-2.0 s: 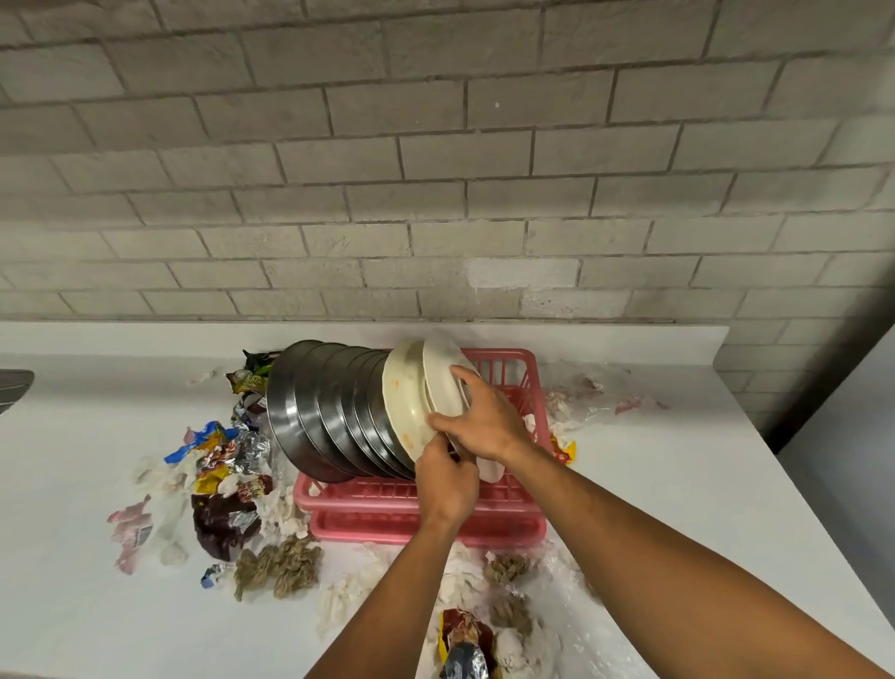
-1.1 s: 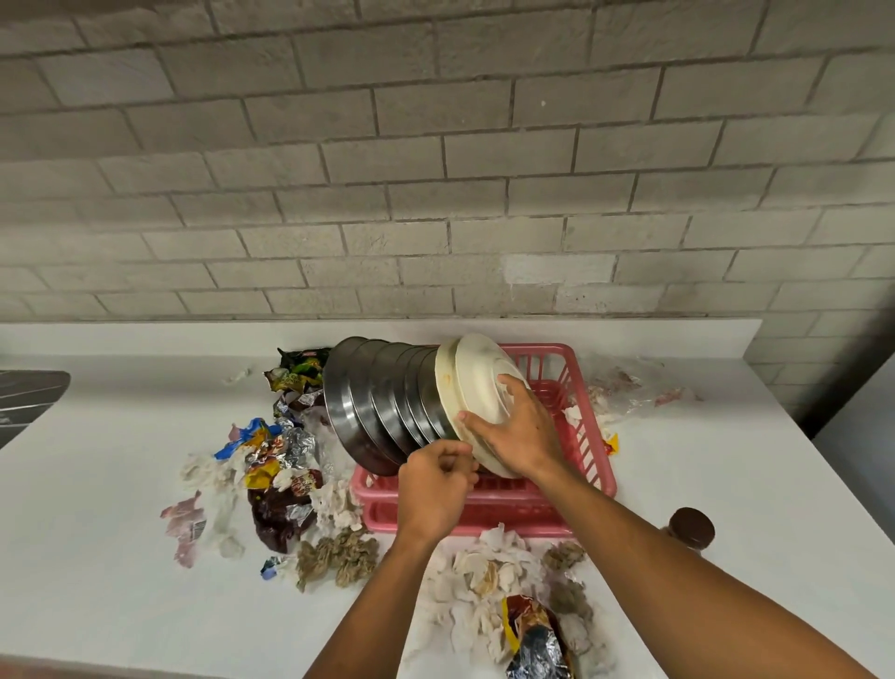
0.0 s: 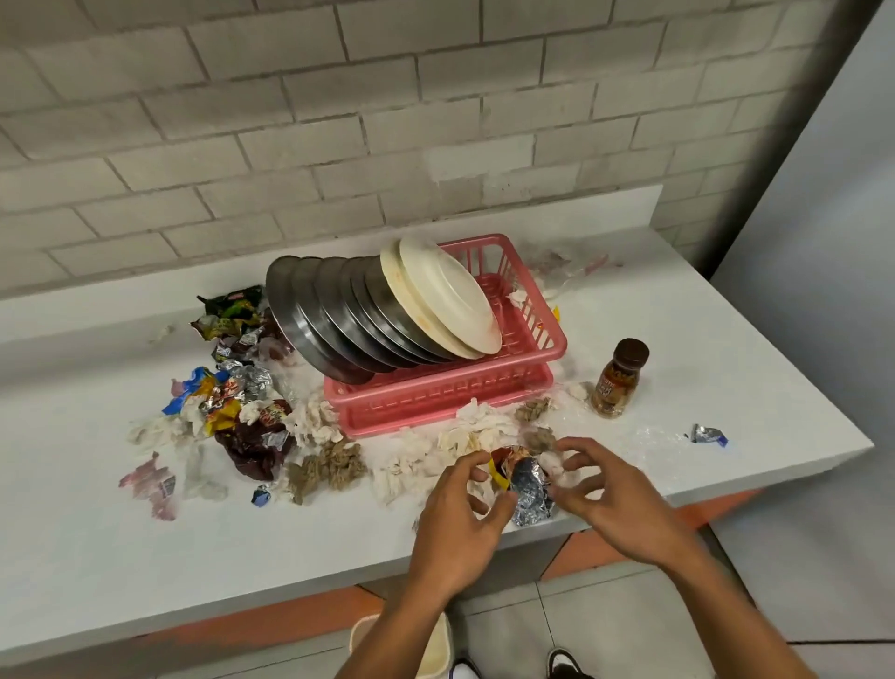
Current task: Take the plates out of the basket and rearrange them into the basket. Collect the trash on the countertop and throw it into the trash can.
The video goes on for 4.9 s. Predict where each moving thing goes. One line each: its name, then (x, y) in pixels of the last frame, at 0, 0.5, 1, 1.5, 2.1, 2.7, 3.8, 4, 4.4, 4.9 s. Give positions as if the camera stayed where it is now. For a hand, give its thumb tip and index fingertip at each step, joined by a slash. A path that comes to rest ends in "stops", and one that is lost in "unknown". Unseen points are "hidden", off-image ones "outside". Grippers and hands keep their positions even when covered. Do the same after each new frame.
red and yellow foil wrapper: (522, 483) (519, 473) (442, 519) outside (406, 643) hidden hidden hidden (558, 651) (558, 651)
clear plastic bag: (636, 441) (636, 441) (636, 441) (636, 441) (636, 441) (636, 441) (636, 441) (636, 441) (583, 417) (554, 414)
left hand: (516, 492)/(495, 452) (519, 469)/(511, 477) (450, 534)/(448, 547) outside (400, 655)/(402, 661) (364, 647)/(370, 642) (553, 467)/(534, 425) (554, 440)/(553, 435) (551, 430)/(554, 425) (537, 436)/(541, 431)
right hand: (547, 494)/(549, 447) (545, 488)/(540, 456) (480, 534)/(471, 502) (404, 677)/(396, 656) (406, 648)/(406, 642) (387, 652)/(372, 652) (616, 498)/(606, 441) (618, 468)/(605, 458) (591, 465)/(590, 422) (564, 396)/(558, 383)

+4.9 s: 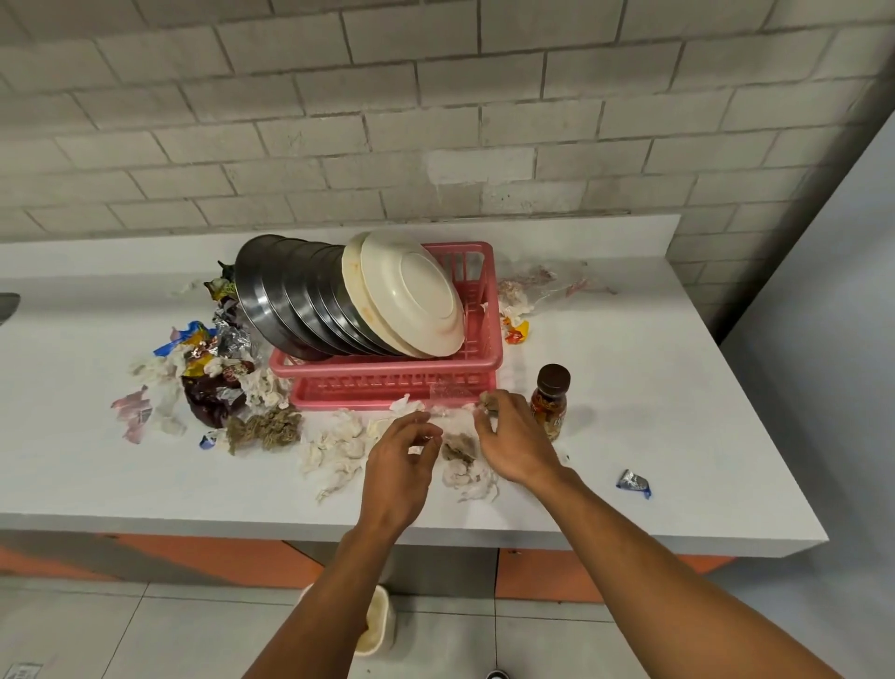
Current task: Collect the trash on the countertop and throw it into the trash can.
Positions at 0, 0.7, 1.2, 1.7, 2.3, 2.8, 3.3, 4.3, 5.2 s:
clear plastic bag: (459, 423) (446, 418) (460, 428) (536, 497) (569, 519) (561, 532) (536, 525) (549, 520) (689, 543)
white and brown tissue wad: (463, 461) (463, 461) (463, 461) (463, 461) (463, 461) (474, 456) (518, 458) (538, 475) (680, 519)
left hand: (435, 440)/(442, 436) (415, 441)/(421, 434) (397, 429)/(403, 427) (517, 477)/(533, 462) (491, 484)/(466, 421) (476, 461)/(471, 437) (524, 472)/(527, 432) (537, 488)/(539, 451) (632, 493)/(647, 463)
right hand: (476, 408)/(484, 395) (473, 397)/(467, 385) (488, 425)/(465, 417) (494, 466)/(497, 446) (531, 468)/(543, 464) (525, 460)/(529, 465) (528, 418)/(507, 426) (523, 438)/(525, 438) (661, 485)/(679, 477)

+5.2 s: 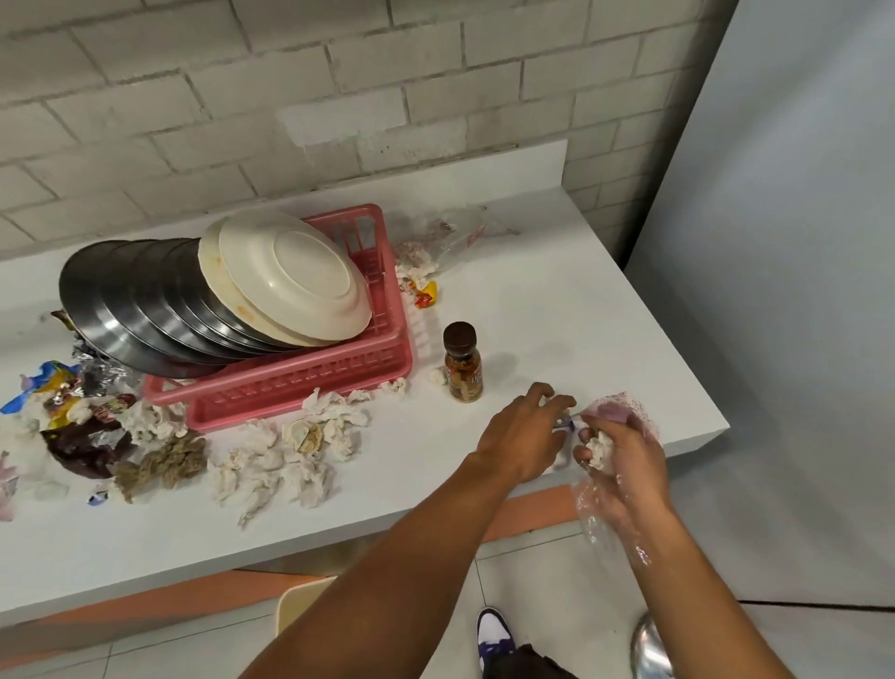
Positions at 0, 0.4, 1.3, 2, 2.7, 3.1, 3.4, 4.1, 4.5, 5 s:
clear plastic bag: (610, 469) (594, 486) outside (271, 631) (319, 623) (317, 621) stops
white and brown tissue wad: (598, 449) (583, 475) outside (275, 652) (315, 622) (319, 621) (321, 620) stops
small blue and silver wrapper: (564, 421) (548, 452) outside (217, 646) hidden hidden hidden hidden hidden hidden
left hand: (557, 432)/(567, 399) (533, 448)/(542, 441) outside (226, 648)/(226, 647) (295, 623)/(294, 613) (269, 632)/(274, 623) (211, 642)/(220, 631) outside outside outside
right hand: (578, 421)/(592, 410) (562, 442)/(576, 434) outside/(176, 674) (253, 649)/(251, 633) (305, 636)/(315, 620) (291, 622)/(285, 623) (223, 623)/(224, 620) outside outside outside/(24, 443)

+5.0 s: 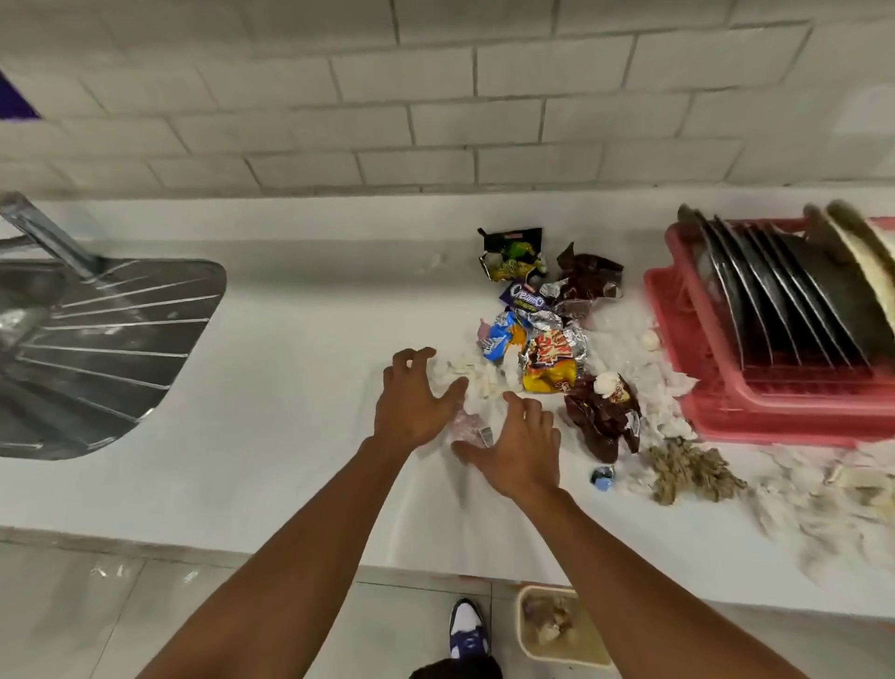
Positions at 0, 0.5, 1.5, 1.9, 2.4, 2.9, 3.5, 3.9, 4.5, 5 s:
white tissue and pink plastic scrap: (468, 399) (476, 393) (490, 398) (493, 417) (616, 569) outside (579, 620) (568, 625) (621, 677) (621, 677)
left hand: (463, 379)/(432, 349) (475, 371)/(465, 353) (492, 405)/(495, 413) (487, 424)/(494, 421) (613, 590)/(615, 561) outside (580, 647)/(589, 636) (565, 641)/(560, 622) (614, 673)/(607, 643) outside
right hand: (455, 442)/(507, 395) (482, 430)/(486, 419) (498, 418)/(487, 408) (501, 439)/(484, 418) (629, 591)/(611, 574) outside (590, 628)/(585, 628) (581, 631)/(567, 617) (640, 663)/(615, 642) outside

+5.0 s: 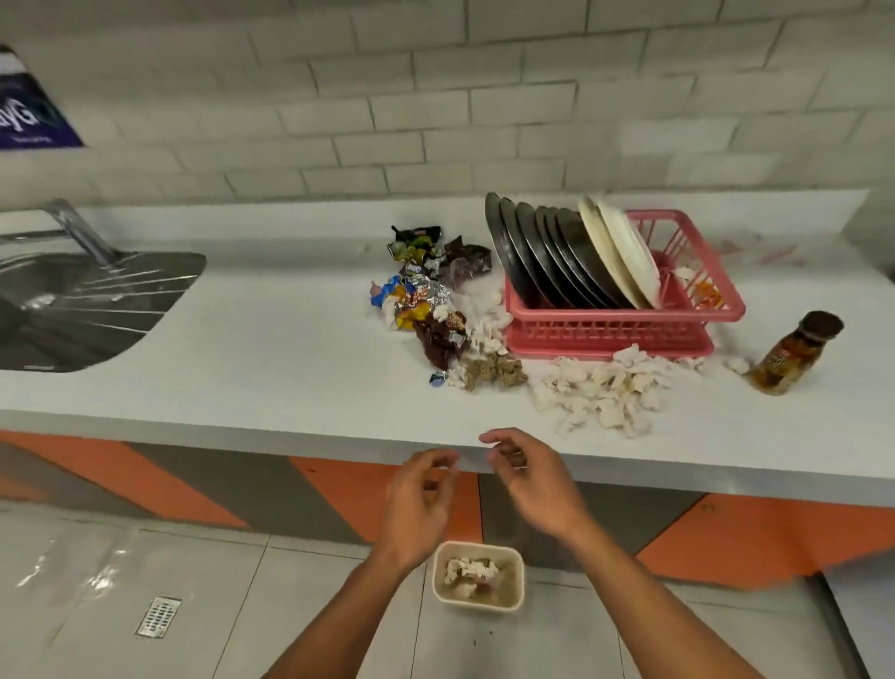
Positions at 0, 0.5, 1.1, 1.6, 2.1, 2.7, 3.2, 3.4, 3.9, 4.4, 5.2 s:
green and black snack wrapper: (415, 244) (415, 244) (415, 244) (408, 239) (399, 246) (391, 223) (412, 253) (424, 254) (454, 232) (459, 234) (434, 234)
small clear plastic scrap: (353, 247) (353, 247) (353, 247) (357, 250) (362, 253) (360, 219) hidden hidden hidden hidden hidden
dark brown foil wrapper: (464, 260) (464, 260) (464, 260) (464, 260) (464, 260) (464, 260) (464, 260) (464, 260) (464, 260) (473, 254) (417, 225)
left hand: (454, 471)/(460, 455) (327, 342)/(338, 330) (333, 259)/(338, 248) (350, 251)/(361, 243) (357, 251)/(366, 252) (359, 225)/(359, 218) (391, 259)/(398, 257) (396, 262)/(405, 264) (416, 211)/(419, 205) (472, 269)/(458, 234) (408, 223)/(411, 226)
right hand: (491, 455)/(478, 444) (403, 318)/(398, 304) (371, 241)/(391, 221) (394, 259)/(411, 223) (391, 257)/(408, 234) (375, 209)/(383, 219) (387, 241)/(396, 246) (405, 237)/(402, 248) (436, 220)/(430, 244) (446, 222)/(437, 249) (448, 204)/(428, 252)

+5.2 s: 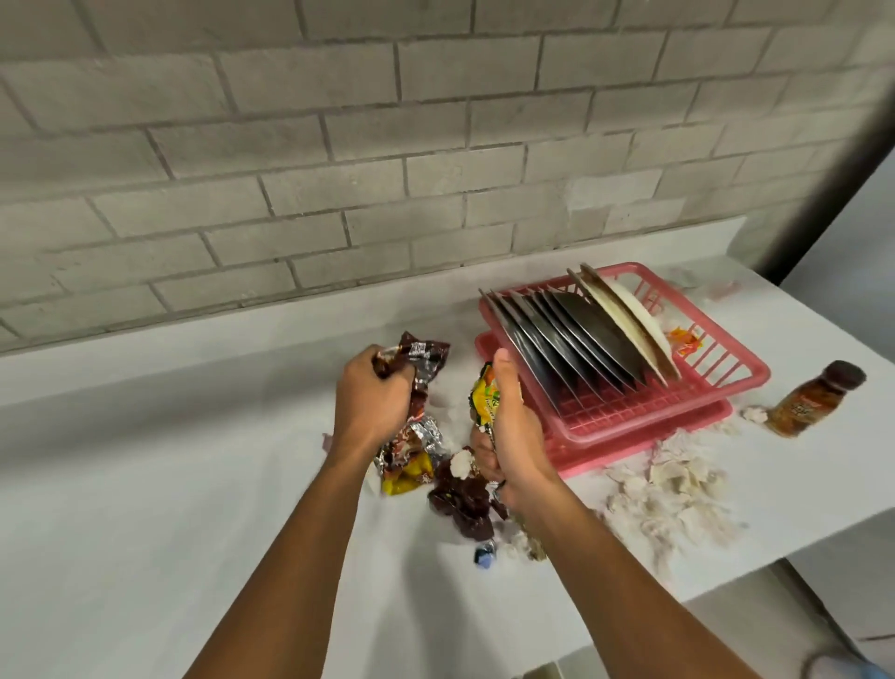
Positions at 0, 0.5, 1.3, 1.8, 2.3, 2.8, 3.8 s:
green and black snack wrapper: (485, 396) (675, 605) outside outside outside outside hidden
dark brown foil wrapper: (414, 364) (584, 643) outside outside outside outside hidden
left hand: (407, 368)/(411, 370) (579, 636)/(570, 632) outside outside outside outside (871, 550)/(882, 540)
right hand: (500, 353)/(482, 423) (686, 541)/(643, 617) outside outside/(532, 672) outside outside outside

